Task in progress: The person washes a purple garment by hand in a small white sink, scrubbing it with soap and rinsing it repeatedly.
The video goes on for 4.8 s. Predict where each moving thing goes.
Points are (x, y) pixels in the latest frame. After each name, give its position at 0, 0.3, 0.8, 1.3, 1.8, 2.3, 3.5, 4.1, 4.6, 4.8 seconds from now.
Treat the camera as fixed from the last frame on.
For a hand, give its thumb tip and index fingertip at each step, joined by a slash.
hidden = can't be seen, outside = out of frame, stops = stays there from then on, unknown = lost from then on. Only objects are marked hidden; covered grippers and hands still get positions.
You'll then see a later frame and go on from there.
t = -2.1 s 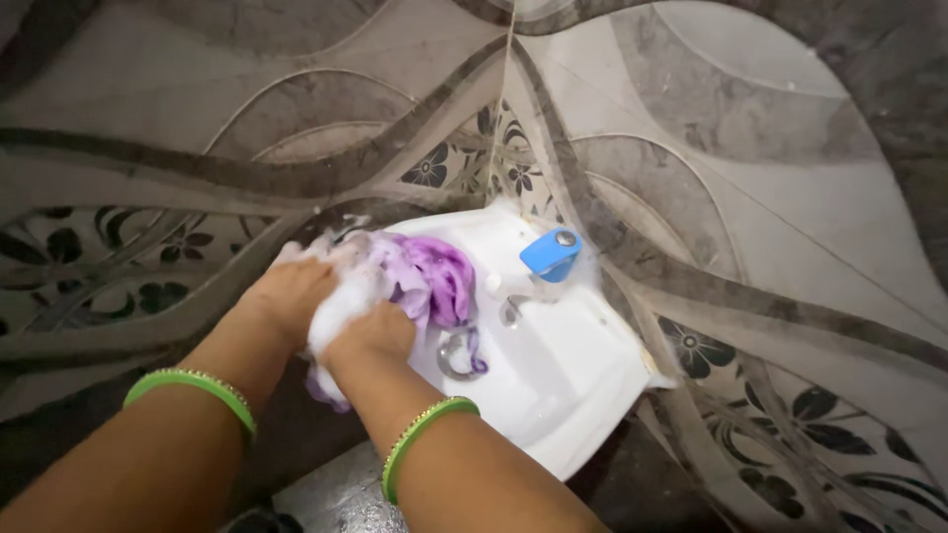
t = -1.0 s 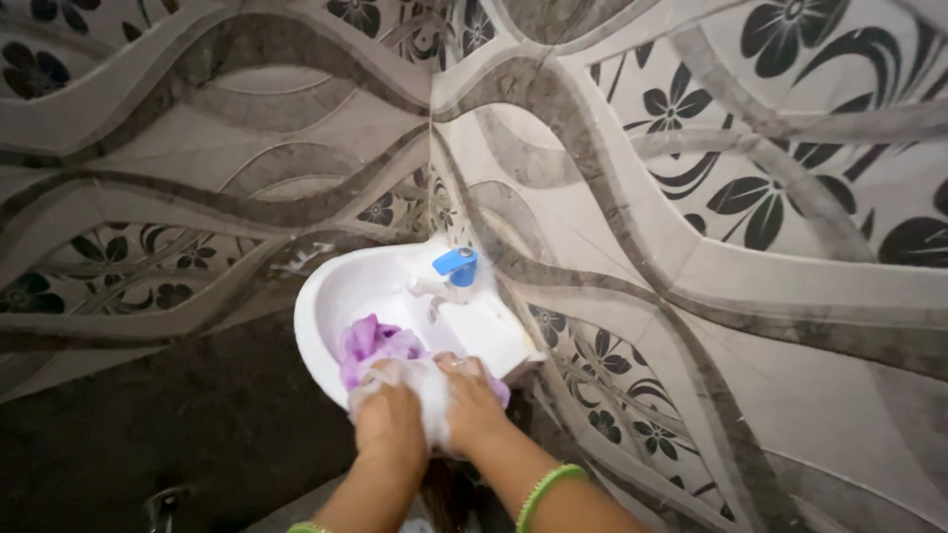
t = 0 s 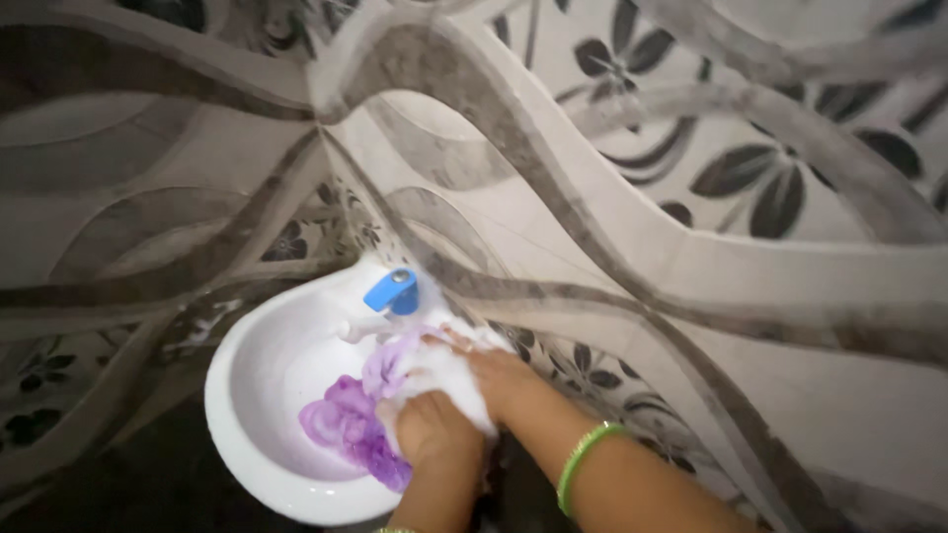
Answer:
purple garment: (388, 403) (387, 391) (398, 408) (340, 432) (342, 423) (430, 353) (396, 386) (374, 377) (373, 371) (380, 385)
left hand: (465, 418)/(445, 407) (452, 425)/(437, 416) (415, 488)/(395, 449) (353, 521)/(342, 445) (362, 479)/(355, 445) (471, 382)/(413, 313) (400, 462)/(396, 448) (371, 422)/(363, 392) (386, 423)/(369, 397) (390, 435)/(373, 410)
right hand: (454, 437)/(412, 377) (443, 443)/(406, 382) (420, 488)/(393, 408) (364, 515)/(367, 475) (366, 481)/(346, 437) (432, 377)/(438, 303) (417, 406)/(412, 376) (427, 453)/(429, 442) (425, 440)/(428, 423) (423, 444)/(429, 427)

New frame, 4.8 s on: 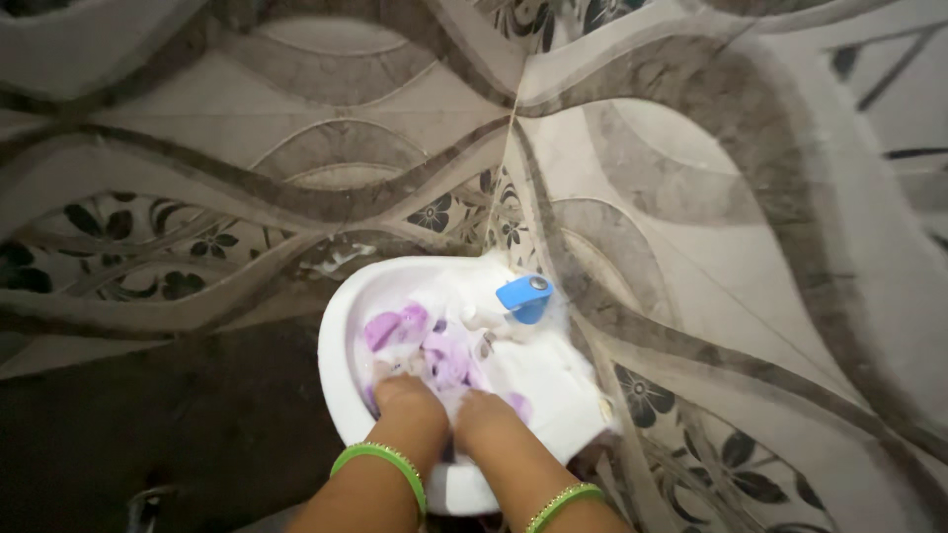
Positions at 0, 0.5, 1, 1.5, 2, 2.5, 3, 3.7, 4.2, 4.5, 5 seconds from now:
purple garment: (436, 364) (458, 424) (441, 386) (428, 359) (424, 345) (417, 382) (451, 422) (440, 381) (440, 358) (427, 351) (434, 403)
left hand: (429, 418)/(421, 385) (432, 419)/(429, 393) (426, 406)/(424, 389) (420, 394)/(418, 379) (435, 399)/(425, 379) (422, 420)/(418, 406) (434, 423)/(435, 420) (422, 399)/(424, 393) (424, 370)/(428, 365) (400, 375)/(402, 364) (406, 419)/(403, 402)
right hand: (455, 441)/(463, 426) (467, 443)/(474, 434) (432, 409)/(443, 400) (418, 415)/(429, 407) (433, 422)/(444, 415) (440, 437)/(454, 431) (442, 439)/(457, 428) (439, 420)/(449, 414) (434, 415)/(442, 408) (431, 420)/(437, 412) (447, 436)/(451, 423)

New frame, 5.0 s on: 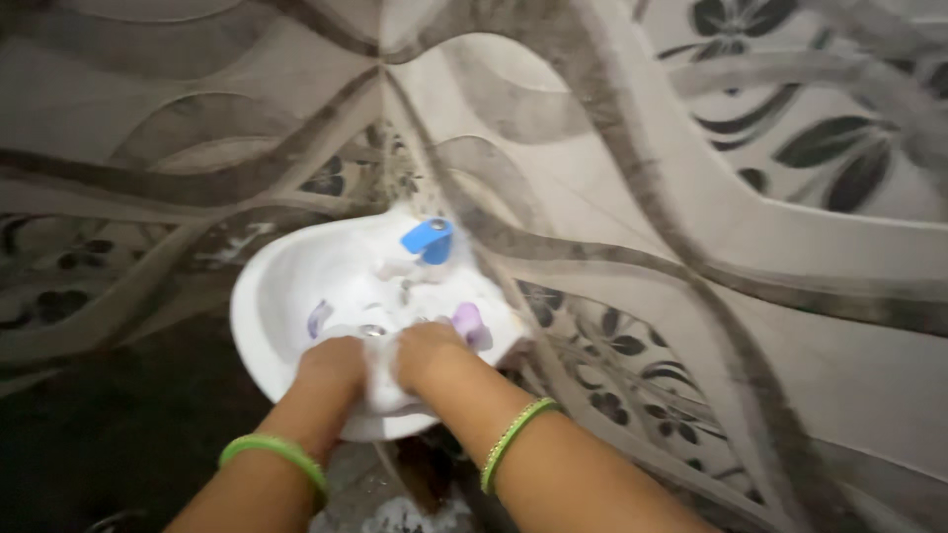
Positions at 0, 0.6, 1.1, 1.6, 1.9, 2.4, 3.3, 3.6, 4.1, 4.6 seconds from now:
purple garment: (388, 355) (438, 318) (443, 304) (431, 340) (391, 371) (302, 318) (319, 258) (299, 264) (292, 316) (415, 340)
left hand: (366, 376)/(360, 362) (474, 312)/(427, 295) (461, 288)/(435, 260) (440, 335)/(420, 309) (390, 372)/(380, 336) (297, 336)/(306, 289) (325, 276)/(334, 243) (307, 282)/(299, 245) (341, 328)/(301, 290) (409, 336)/(377, 302)
right hand: (406, 379)/(408, 368) (461, 309)/(448, 284) (458, 312)/(449, 280) (448, 349)/(439, 310) (392, 406)/(401, 348) (283, 374)/(310, 326) (293, 315)/(329, 281) (297, 317)/(326, 279) (342, 360)/(350, 310) (437, 342)/(428, 288)

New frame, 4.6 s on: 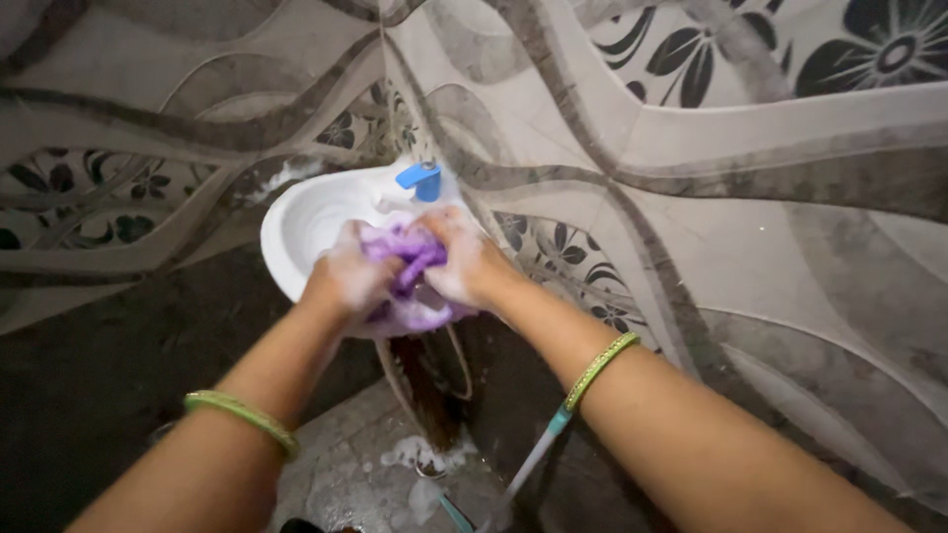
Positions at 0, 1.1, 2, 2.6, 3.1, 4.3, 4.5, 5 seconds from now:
purple garment: (406, 269) (390, 252) (398, 264) (390, 271) (385, 274) (368, 278) stops
left hand: (400, 264)/(376, 239) (424, 283)/(420, 251) (469, 291)/(465, 238) (440, 317)/(438, 261) (424, 322)/(417, 280) (397, 349)/(388, 287) (429, 326)/(417, 279) (399, 349)/(394, 291)
right hand: (424, 272)/(418, 227) (431, 267)/(424, 238) (474, 284)/(469, 267) (455, 284)/(445, 282) (440, 289)/(435, 276) (394, 345)/(391, 318) (437, 328)/(427, 303) (402, 345)/(393, 318)

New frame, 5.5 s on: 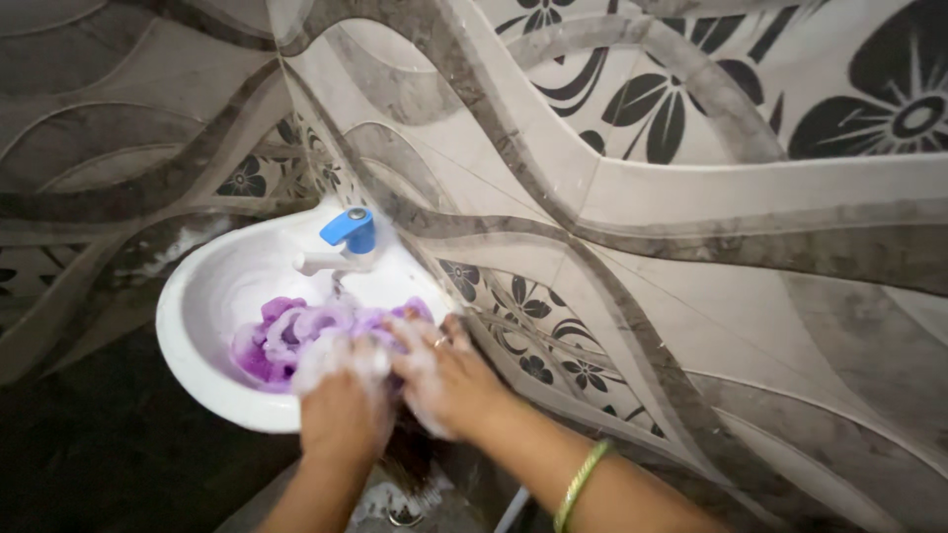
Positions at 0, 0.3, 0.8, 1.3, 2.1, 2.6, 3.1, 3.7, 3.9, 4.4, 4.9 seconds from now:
purple garment: (323, 343) (318, 337) (306, 340) (322, 337) (326, 332) (292, 331) (321, 340) (295, 340) (317, 338) (315, 335) (305, 332)
left hand: (385, 388)/(366, 338) (375, 385)/(360, 349) (329, 406)/(325, 356) (357, 399)/(352, 357) (387, 359)/(379, 338) (302, 416)/(307, 373) (375, 386)/(374, 387) (318, 434)/(316, 376) (374, 401)/(357, 361) (353, 413)/(342, 360) (362, 394)/(351, 368)
right hand: (405, 386)/(379, 351) (410, 382)/(371, 336) (357, 425)/(338, 367) (380, 417)/(352, 348) (414, 389)/(392, 334) (318, 429)/(311, 368) (412, 393)/(381, 330) (329, 445)/(317, 387) (387, 413)/(360, 369) (355, 422)/(344, 377) (378, 400)/(350, 364)

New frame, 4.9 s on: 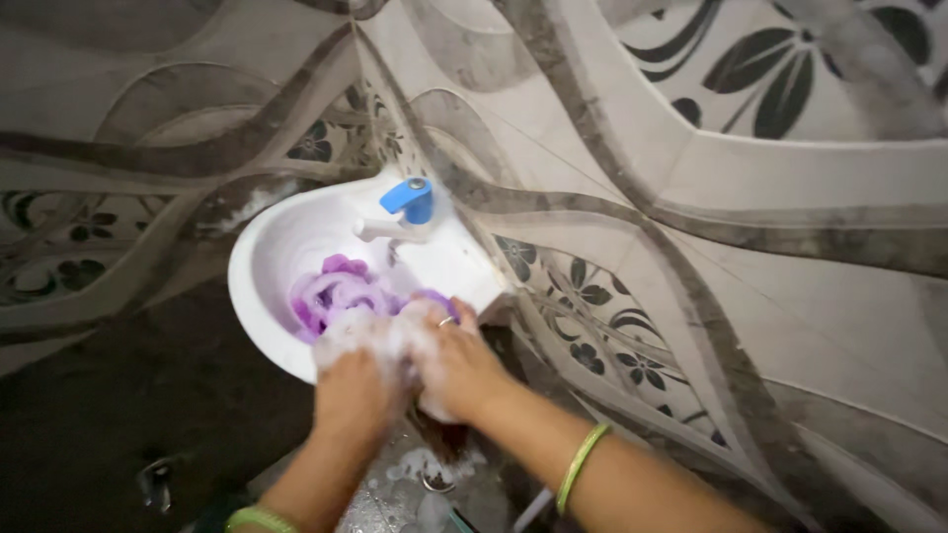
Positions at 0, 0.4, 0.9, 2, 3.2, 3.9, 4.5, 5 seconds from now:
purple garment: (355, 306) (376, 306) (348, 339) (335, 285) (342, 287) (341, 304) (347, 307) (351, 301)
left hand: (408, 374)/(398, 347) (420, 369)/(409, 364) (353, 369)/(339, 326) (346, 334)/(346, 296) (336, 340)/(337, 348) (315, 335)/(320, 320) (334, 334)/(339, 309) (364, 358)/(356, 321)
right hand: (423, 382)/(398, 343) (450, 379)/(429, 329) (388, 398)/(380, 340) (321, 394)/(355, 308) (312, 405)/(332, 282) (316, 300)/(335, 266) (358, 326)/(365, 297) (375, 352)/(372, 317)

